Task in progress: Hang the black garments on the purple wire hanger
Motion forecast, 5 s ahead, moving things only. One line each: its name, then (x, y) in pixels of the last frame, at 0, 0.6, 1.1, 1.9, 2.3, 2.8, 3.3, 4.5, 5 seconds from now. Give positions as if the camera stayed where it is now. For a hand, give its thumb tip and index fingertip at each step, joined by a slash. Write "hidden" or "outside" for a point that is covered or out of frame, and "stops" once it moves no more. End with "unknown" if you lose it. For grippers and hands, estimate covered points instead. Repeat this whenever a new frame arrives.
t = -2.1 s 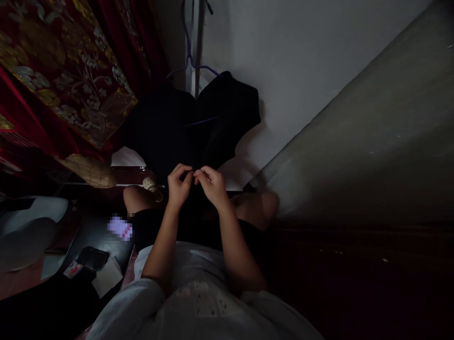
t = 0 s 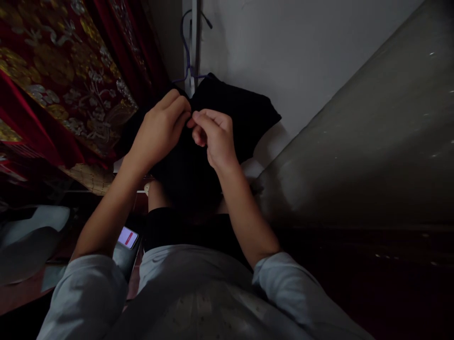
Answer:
black garment: (195, 156) (178, 129) (198, 150) (195, 188) (190, 185) (193, 162) (191, 160) (203, 141) (209, 139)
purple wire hanger: (189, 76) (189, 76) (189, 76) (189, 76) (189, 76) (196, 95) (196, 90) (190, 82) (190, 78)
right hand: (192, 103)/(190, 125) (186, 137)/(186, 150) (201, 161)/(198, 169) (214, 164)/(204, 164) (189, 156)/(184, 158) (213, 120)/(219, 126) (216, 123)/(229, 127) (263, 102)/(264, 98) unknown

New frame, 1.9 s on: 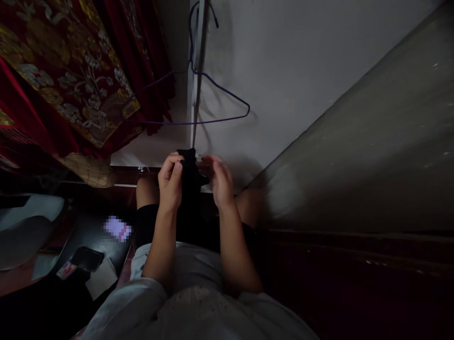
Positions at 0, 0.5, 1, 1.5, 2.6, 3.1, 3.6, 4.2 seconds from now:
black garment: (190, 184) (185, 181) (191, 159) (188, 157) (202, 138) (208, 136) (196, 135) (189, 141)
purple wire hanger: (193, 90) (193, 90) (198, 90) (198, 85) (192, 75) (192, 71) (188, 71) (139, 81)
left hand: (180, 162)/(185, 167) (167, 159)/(178, 158) (158, 158)/(148, 168) (146, 128)/(139, 134) (169, 90)/(165, 92) (174, 85)/(165, 100) (157, 89)/(147, 105) (158, 82)/(149, 98)
right hand: (211, 162)/(201, 161) (186, 152)/(181, 154) (214, 117)/(219, 124) (217, 121)/(229, 125) (265, 102)/(265, 98) unknown

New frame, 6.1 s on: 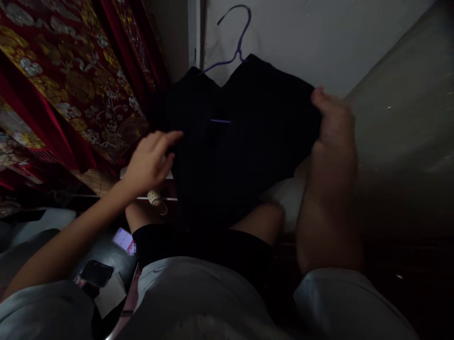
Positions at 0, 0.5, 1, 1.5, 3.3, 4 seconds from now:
black garment: (231, 142) (205, 154) (208, 150) (209, 150) (214, 155) (203, 189)
purple wire hanger: (236, 60) (205, 97) stops
left hand: (175, 154)/(182, 132) (189, 172)/(194, 173) (189, 179)/(180, 163) (206, 192)/(208, 190) (160, 170)/(170, 172) (199, 174)/(202, 174)
right hand: (308, 89)/(293, 97) (260, 125)/(261, 127) (198, 181)/(199, 191) (205, 182)/(210, 199) (204, 175)/(202, 187) (192, 197)/(189, 182)

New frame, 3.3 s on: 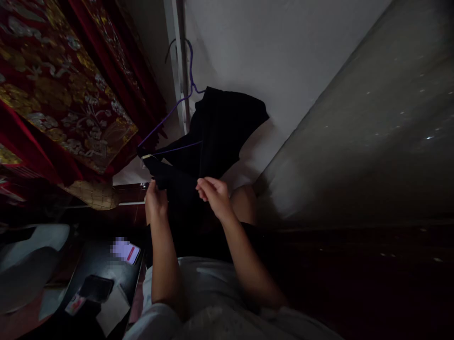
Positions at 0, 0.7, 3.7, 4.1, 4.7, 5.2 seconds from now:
black garment: (206, 156) (198, 192) (201, 156) (193, 160) (196, 157) (204, 160)
left hand: (153, 176)/(163, 177) (193, 178)/(195, 177) (158, 123)/(157, 119) (146, 121)/(149, 121) (144, 128)/(150, 124) (151, 127)/(156, 123)
right hand: (198, 178)/(197, 190) (188, 202)/(183, 185) (261, 117)/(234, 134) (228, 147)/(239, 135) (246, 155)/(241, 130) (255, 124)/(253, 129)

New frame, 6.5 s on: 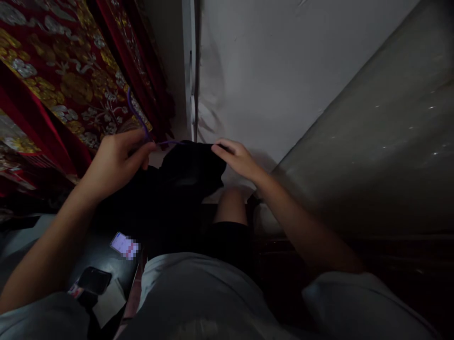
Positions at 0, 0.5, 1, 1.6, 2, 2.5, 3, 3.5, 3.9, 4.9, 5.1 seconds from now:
black garment: (177, 184) (210, 134) (208, 158) (201, 152) (202, 152) (200, 152) (200, 149) (201, 155) (201, 161) (200, 163) (187, 165)
purple wire hanger: (150, 140) (174, 114) (191, 95) stops
left hand: (157, 144)/(146, 162) (160, 139)/(163, 128) (202, 175)/(205, 175) (208, 181)/(212, 178) (202, 182)/(201, 174) (206, 185)/(201, 183) (205, 161)/(203, 168) (206, 115)/(205, 125) (208, 120)/(199, 127) (175, 119)/(167, 109) (152, 122)/(146, 112)

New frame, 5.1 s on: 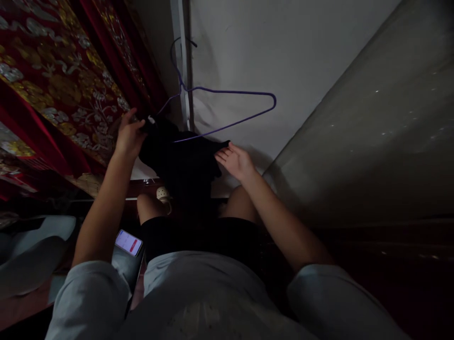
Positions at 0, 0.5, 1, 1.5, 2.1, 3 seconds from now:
black garment: (183, 162) (185, 194) (193, 192) (195, 179) (192, 169) (197, 153)
left hand: (146, 121)/(139, 111) (176, 184)/(168, 173) (174, 155)/(196, 156) (162, 175)/(155, 183) (150, 147)/(150, 152) (147, 121)/(154, 121)
right hand: (228, 144)/(229, 148) (179, 172)/(178, 185) (190, 175)/(176, 159) (213, 140)/(208, 127) (211, 131)/(222, 135) (249, 118)/(250, 119)

